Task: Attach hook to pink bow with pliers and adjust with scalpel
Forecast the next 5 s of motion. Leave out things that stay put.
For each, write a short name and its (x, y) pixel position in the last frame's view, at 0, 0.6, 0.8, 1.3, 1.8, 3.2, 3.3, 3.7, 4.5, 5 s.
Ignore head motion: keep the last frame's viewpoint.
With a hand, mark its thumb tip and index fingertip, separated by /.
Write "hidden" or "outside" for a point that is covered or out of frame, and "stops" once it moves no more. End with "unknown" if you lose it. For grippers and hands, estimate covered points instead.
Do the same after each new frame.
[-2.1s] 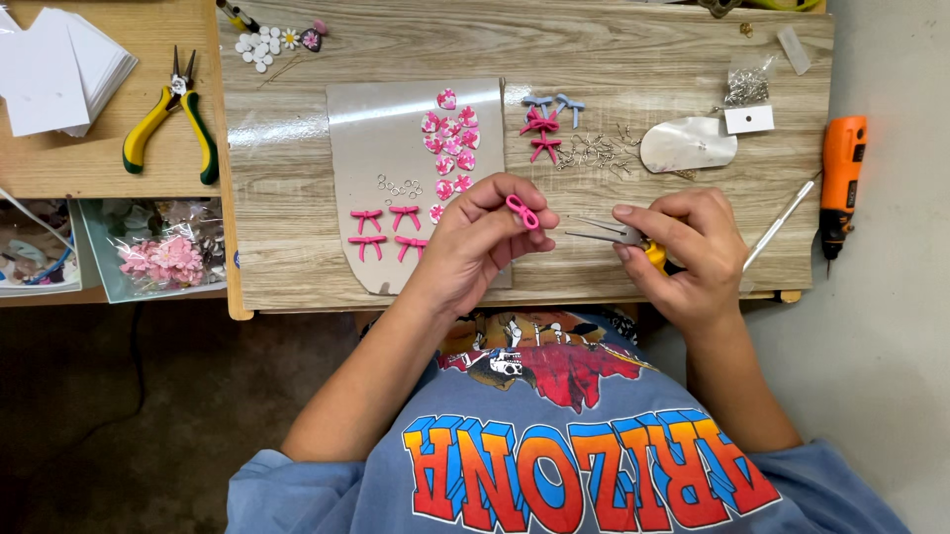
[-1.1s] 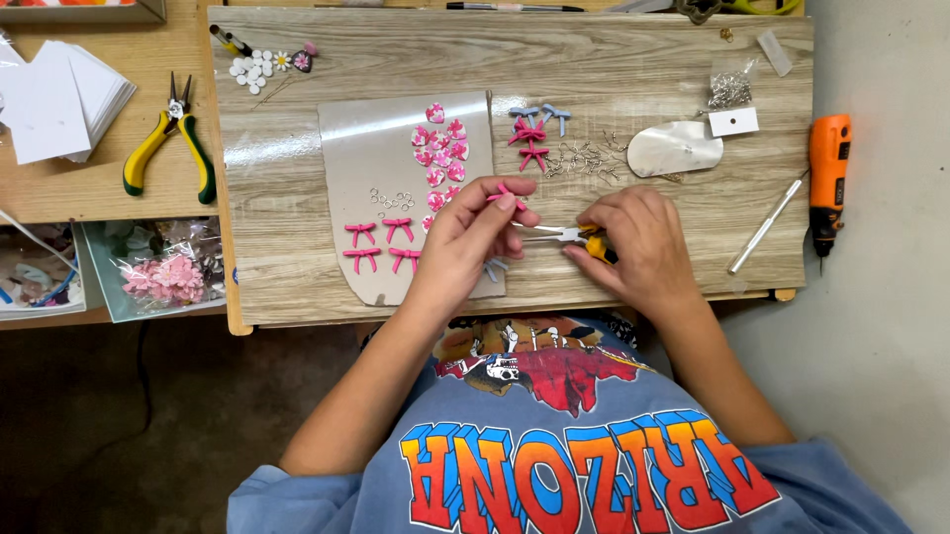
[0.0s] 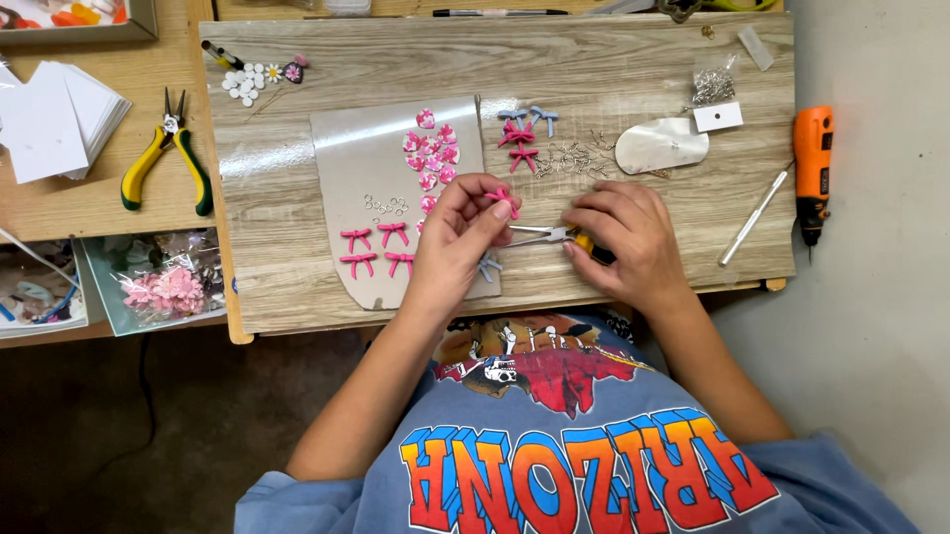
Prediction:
pink bow: (503, 200) (502, 195) (501, 189) (504, 181) (497, 185) (528, 204) (533, 207) (544, 217) (549, 238) (552, 242)
silver scalpel: (754, 217) (754, 217) (754, 217) (754, 217) (754, 217) (712, 199) (704, 208) (737, 220) (713, 225) (711, 221)
left hand: (506, 205)/(503, 187) (509, 201)/(509, 179) (501, 193)/(504, 174) (506, 188)/(507, 171) (499, 190)/(504, 178) (536, 206)/(533, 194) (539, 208)/(536, 196) (536, 216)/(544, 205) (543, 239)/(550, 237) (547, 246)/(547, 242)
right hand: (561, 245)/(565, 217) (569, 236)/(571, 212) (570, 232)/(571, 209) (571, 226)/(569, 206) (573, 226)/(573, 209) (704, 216)/(716, 197) (699, 214)/(699, 197) (722, 242)/(711, 200) (676, 236)/(721, 219) (682, 235)/(727, 221)

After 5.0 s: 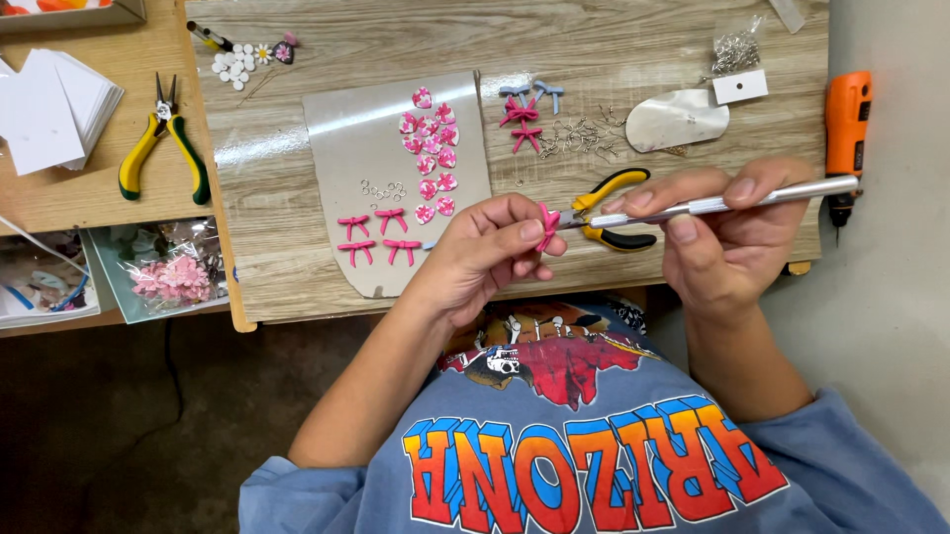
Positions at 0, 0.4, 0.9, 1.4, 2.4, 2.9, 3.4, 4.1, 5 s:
silver scalpel: (717, 203) (713, 205) (711, 211) (707, 204) (699, 206) (750, 221) (718, 224) (719, 226) (721, 211)
left hand: (542, 231)/(543, 226) (542, 232)/(543, 228) (542, 232)/(543, 230) (542, 236)/(544, 236) (542, 236)/(544, 238) (542, 236)/(542, 234) (544, 240)/(548, 235) (538, 229)/(547, 222) (528, 213)/(533, 196)
right hand: (685, 219)/(736, 203) (681, 221)/(732, 205) (677, 224)/(729, 212) (666, 221)/(714, 208) (652, 225)/(692, 209) (703, 236)/(755, 224) (672, 239)/(718, 227) (665, 241)/(701, 230) (671, 219)/(681, 204)

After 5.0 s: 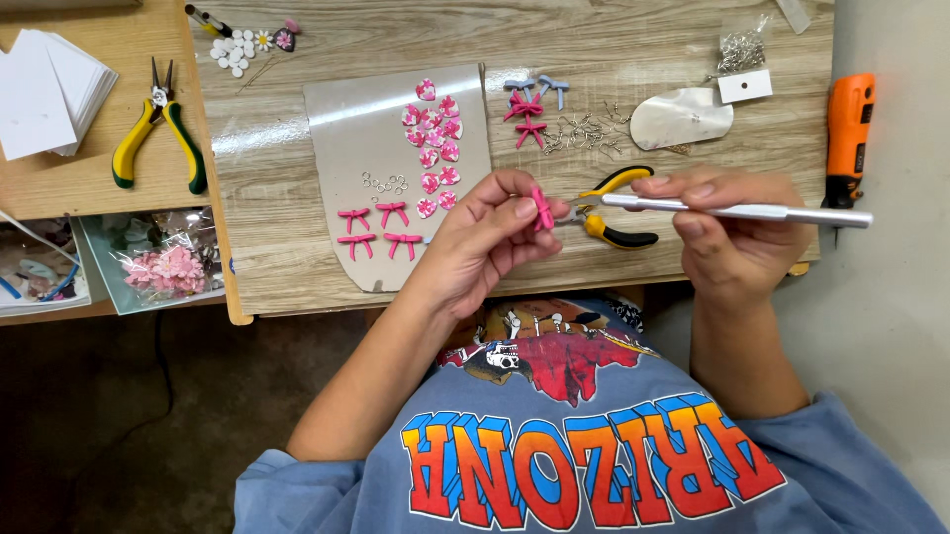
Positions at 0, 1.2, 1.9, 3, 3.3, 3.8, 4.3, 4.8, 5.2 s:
pink bow: (542, 209) (517, 181) (524, 181) (532, 206) (534, 210) (538, 210) (536, 208) (539, 211) (529, 204)
silver scalpel: (730, 209) (689, 200) (680, 204) (667, 250) (657, 256) (650, 263) (647, 263) (647, 262) (667, 253)
left hand: (535, 208)/(539, 191) (505, 182)/(521, 150) (507, 176)/(510, 178) (525, 211)/(538, 190) (529, 212)/(542, 183) (531, 215)/(548, 187) (529, 210)/(552, 178) (537, 214)/(551, 173) (531, 210)/(545, 172)
right hand: (680, 216)/(690, 202) (654, 203)/(665, 189) (654, 199)/(673, 191) (634, 251)/(632, 224) (623, 256)/(639, 232) (605, 262)/(624, 252) (604, 260)/(615, 253) (601, 257)/(611, 252) (618, 257)/(624, 249)

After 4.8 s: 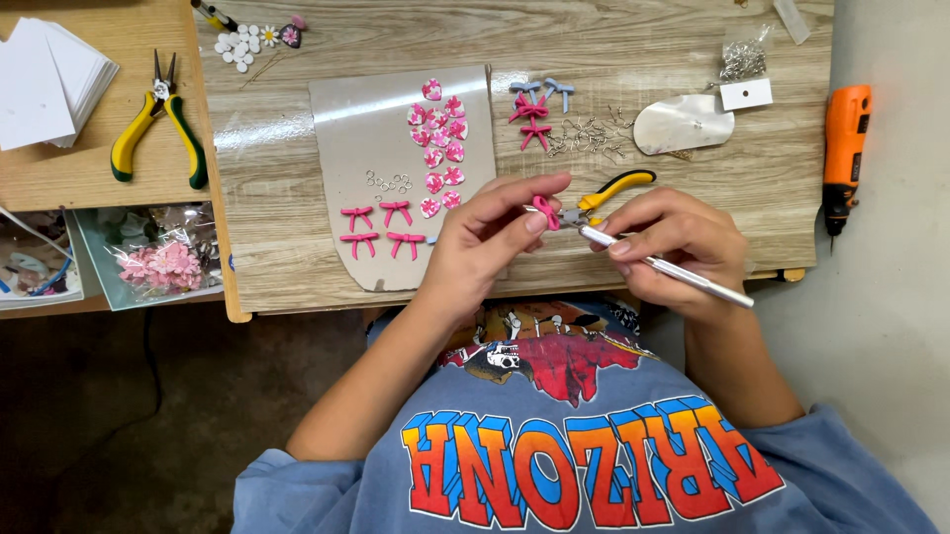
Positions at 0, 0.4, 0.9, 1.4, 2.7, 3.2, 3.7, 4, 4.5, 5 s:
pink bow: (546, 212) (537, 205) (536, 192) (545, 193) (464, 180) (467, 180) (504, 195) (498, 197) hidden hidden
yellow and black needle-nose pliers: (588, 214) (588, 214) (588, 214) (588, 214) (613, 194) (604, 195) (621, 212) (618, 214) (625, 216) (616, 216)
silver scalpel: (659, 264) (677, 255) (713, 161) (818, 137) (736, 158) stops
left hand: (545, 215)/(559, 174) (539, 210)/(554, 174) (548, 201)/(552, 172) (554, 201)/(554, 175) (470, 183)/(485, 161) (471, 184)/(487, 160) (551, 208)/(528, 177) (525, 188)/(526, 178) (508, 179)/(519, 171) (520, 183)/(533, 180)
right hand: (607, 259)/(617, 254) (624, 259)/(629, 251) (661, 177)/(683, 162) (735, 168)/(760, 145) (610, 207)/(624, 173) (599, 206)/(615, 178) (604, 219)/(623, 183) (606, 226)/(622, 193) (607, 226)/(626, 196) (600, 227)/(618, 193)

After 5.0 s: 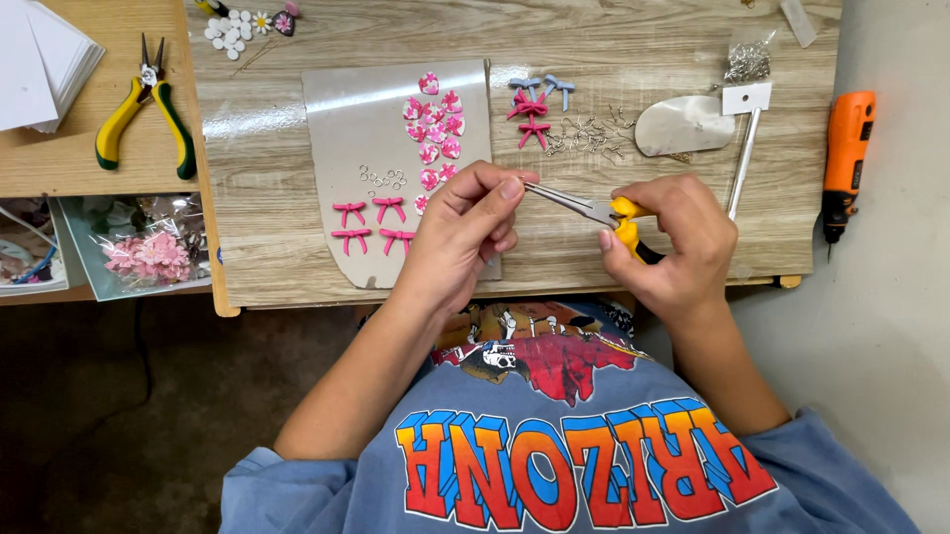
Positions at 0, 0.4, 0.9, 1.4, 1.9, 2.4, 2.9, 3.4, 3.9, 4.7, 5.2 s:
pink bow: hidden hidden (473, 177) (510, 195) (507, 193) (515, 196) (524, 210) (524, 224) stops
yellow and black needle-nose pliers: (615, 217) (620, 224) (583, 236) (591, 230) (602, 228) (576, 240) (568, 243) (586, 246) (588, 246) stops
small metal hook: (524, 181) (549, 184) (522, 192) (551, 183) (576, 183) (542, 209) (533, 218) (530, 232) (535, 233) (534, 232) (528, 229)
left hand: (518, 181)/(531, 179) (499, 170)/(505, 144) (442, 153)/(508, 160) (503, 186)/(507, 172) (498, 181)/(510, 165) (503, 190)/(532, 157) (514, 198)/(540, 183) (521, 203)/(544, 200) (531, 205)/(547, 202) (534, 205)/(544, 205) (531, 207)/(537, 204)
right hand: (597, 228)/(617, 194) (610, 236)/(611, 221) (593, 242)/(572, 245) (599, 242)/(576, 242) (595, 236)/(572, 233) (579, 241)/(562, 262) (570, 246)/(557, 268) (567, 244)/(569, 261) (572, 243)/(574, 260) (576, 244)/(582, 256) (571, 239)/(577, 251)

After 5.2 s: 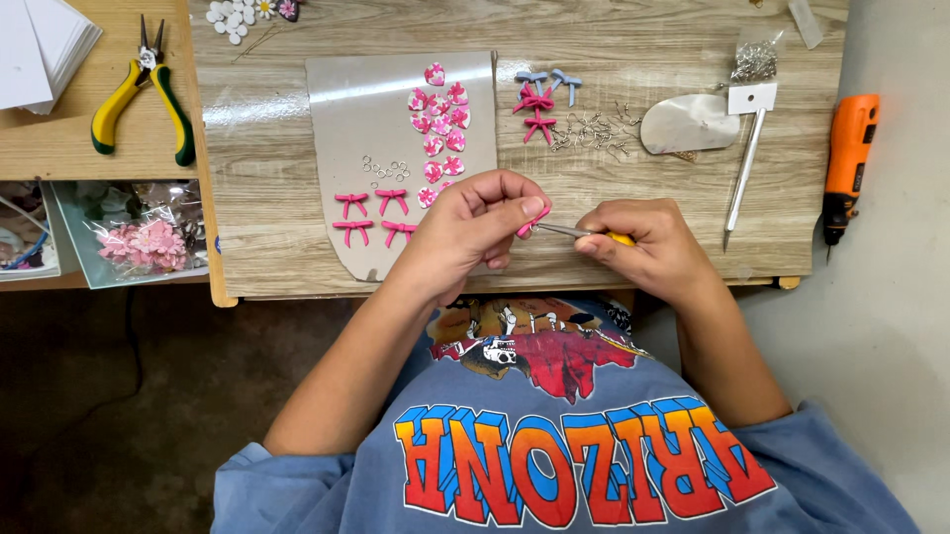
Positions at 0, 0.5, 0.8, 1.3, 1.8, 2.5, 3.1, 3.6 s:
pink bow: (534, 218) (531, 209) (532, 198) (532, 198) (532, 190) (530, 186) (545, 199) (550, 204)
yellow and black needle-nose pliers: (595, 236) (586, 230) (584, 223) (580, 224) (581, 223) (596, 226) (610, 228) (608, 233)
small metal hook: (533, 225) (533, 215) (536, 201) (538, 196) (535, 190) (541, 201) (548, 212) (551, 217)
left hand: (538, 203)/(544, 200) (533, 195)/(536, 189) (529, 182)/(535, 176) (526, 181)/(537, 166) (527, 189)/(535, 166) (533, 192)/(540, 169) (543, 207)/(556, 186) (544, 211)/(562, 190)
right hand: (577, 236)/(582, 249) (572, 231)/(577, 246) (574, 226)/(579, 243) (572, 223)/(579, 252) (576, 222)/(583, 258) (593, 223)/(590, 247) (595, 230)/(594, 245) (593, 235)/(594, 255)

